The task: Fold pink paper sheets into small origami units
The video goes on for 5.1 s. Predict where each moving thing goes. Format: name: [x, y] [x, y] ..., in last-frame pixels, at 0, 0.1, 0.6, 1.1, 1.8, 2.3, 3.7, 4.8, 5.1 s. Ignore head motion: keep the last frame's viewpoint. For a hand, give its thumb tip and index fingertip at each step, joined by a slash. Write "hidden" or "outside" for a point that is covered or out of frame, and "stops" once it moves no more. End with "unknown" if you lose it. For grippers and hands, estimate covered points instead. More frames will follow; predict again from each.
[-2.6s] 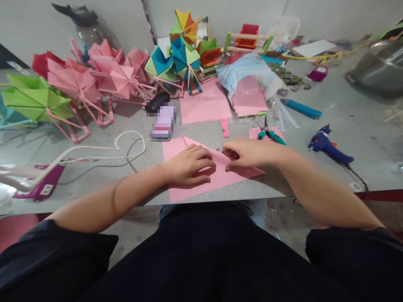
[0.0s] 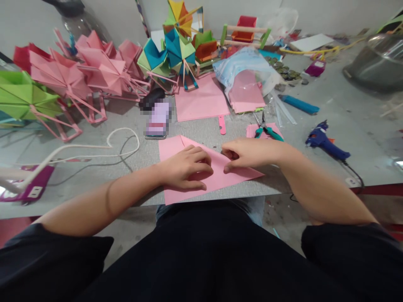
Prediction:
left hand: [208, 189]/[211, 176] [208, 189]/[210, 176] [208, 189]/[210, 177] [209, 189]/[211, 176] [208, 184]/[216, 173] [208, 184]/[217, 173] [207, 183]/[217, 175] [207, 180]/[219, 163] [206, 179]/[219, 162]
right hand: [223, 172]/[234, 161] [223, 170]/[235, 161] [229, 168]/[238, 161] [232, 170]/[238, 163] [247, 173]/[248, 175] [254, 173]/[253, 176] [264, 176]/[249, 173] [227, 198]/[223, 179] [227, 198]/[225, 178]

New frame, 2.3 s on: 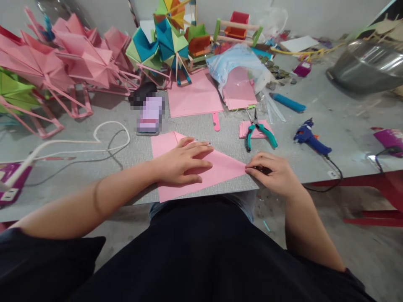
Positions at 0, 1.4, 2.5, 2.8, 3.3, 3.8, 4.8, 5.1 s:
folded pink paper sheet: [203, 171] [203, 171] [203, 170] [202, 170] [203, 171] [202, 169] [193, 163] [196, 163]
left hand: [202, 180]/[211, 170] [202, 179]/[211, 171] [201, 176]/[213, 159] [201, 176]/[213, 159] [201, 175]/[213, 159] [200, 175]/[211, 155] [197, 169]/[197, 138] [199, 170]/[198, 138]
right hand: [247, 169]/[246, 171] [256, 171]/[242, 168] [221, 194]/[218, 175] [221, 193]/[219, 174] [221, 193]/[219, 173] [221, 192]/[219, 176] [182, 180]/[195, 148] [210, 190]/[224, 156]

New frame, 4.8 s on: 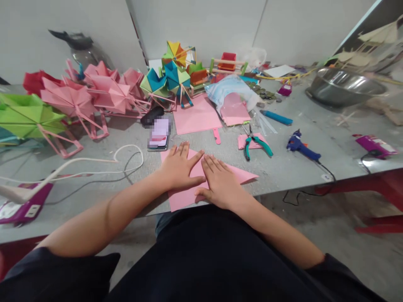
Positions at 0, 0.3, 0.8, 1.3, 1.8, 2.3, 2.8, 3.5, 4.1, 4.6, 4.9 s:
folded pink paper sheet: [200, 174] [203, 174] [203, 173] [205, 175] [206, 174] [201, 179] [202, 182] [205, 153] [209, 159] [206, 163] [203, 159]
left hand: [204, 180]/[202, 151] [205, 180]/[203, 151] [205, 180]/[202, 151] [205, 180]/[207, 156] [208, 184]/[207, 157] [201, 172]/[185, 146] [183, 145]/[187, 152] [182, 149]/[179, 140] [208, 188]/[208, 169] [203, 182]/[202, 165] [207, 196]/[204, 174]
right hand: [191, 190]/[200, 160] [218, 198]/[228, 166] [253, 187]/[257, 172] [207, 190]/[212, 168] [210, 188]/[216, 168] [236, 192]/[240, 175] [216, 201]/[209, 203] [216, 133]/[217, 125] [218, 145]/[213, 149] [219, 163]/[215, 165] [202, 160]/[202, 159]

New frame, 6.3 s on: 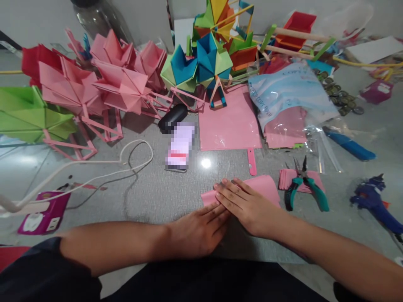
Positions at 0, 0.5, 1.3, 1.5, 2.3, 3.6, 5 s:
folded pink paper sheet: [241, 195] [239, 197] [238, 198] [238, 198] [242, 197] [233, 201] [229, 228]
left hand: [225, 239]/[229, 221] [221, 230]/[215, 206] [208, 215]/[210, 202] [207, 213]/[212, 199] [209, 209]/[212, 199] [215, 213]/[215, 191] [232, 212]/[237, 221]
right hand: [233, 209]/[213, 195] [235, 209]/[213, 196] [235, 210]/[212, 195] [235, 209]/[213, 194] [235, 207]/[217, 195] [247, 194]/[252, 174] [248, 215]/[247, 223]

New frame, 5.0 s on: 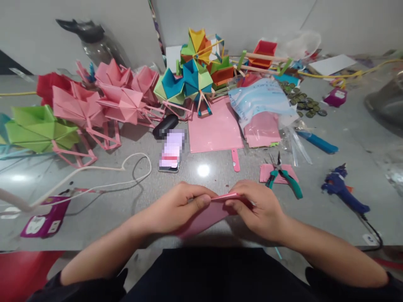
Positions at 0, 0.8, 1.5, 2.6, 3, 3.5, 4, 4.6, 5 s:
folded pink paper sheet: [211, 211] [195, 185] [205, 187] [208, 181] [209, 185] [214, 189] stops
left hand: [213, 197]/[220, 208] [202, 196]/[196, 166] [198, 184]/[212, 170] [221, 220]/[213, 174] [213, 208]/[216, 186] [217, 218]/[221, 198] [221, 218]/[221, 204] [220, 214]/[218, 206] [216, 212]/[220, 205]
right hand: [226, 199]/[227, 207] [210, 226]/[206, 212] [196, 228]/[186, 198] [228, 173]/[226, 169] [233, 184]/[227, 186] [240, 198]/[224, 189] [234, 200]/[224, 192] [233, 204]/[223, 191] [232, 204]/[223, 192]

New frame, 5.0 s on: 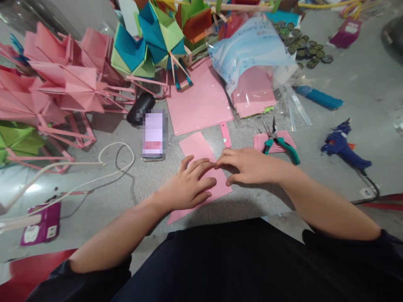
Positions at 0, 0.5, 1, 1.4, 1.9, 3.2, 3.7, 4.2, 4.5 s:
small pink utility knife: [226, 136] [226, 136] [226, 136] [226, 136] [226, 136] [226, 136] [220, 134] [218, 138] [212, 144]
left hand: [210, 192]/[213, 185] [206, 190]/[217, 183] [205, 190]/[216, 184] [204, 190]/[213, 185] [214, 195]/[211, 163] [209, 207]/[218, 174] [202, 211]/[216, 180] [202, 190]/[205, 165] [200, 191]/[206, 166]
right hand: [226, 182]/[215, 171] [225, 184]/[215, 171] [224, 184]/[215, 168] [224, 188]/[214, 165] [220, 185]/[218, 165] [213, 146]/[223, 154] [218, 137]/[225, 142] [230, 144]/[223, 140] [226, 156]/[224, 159]

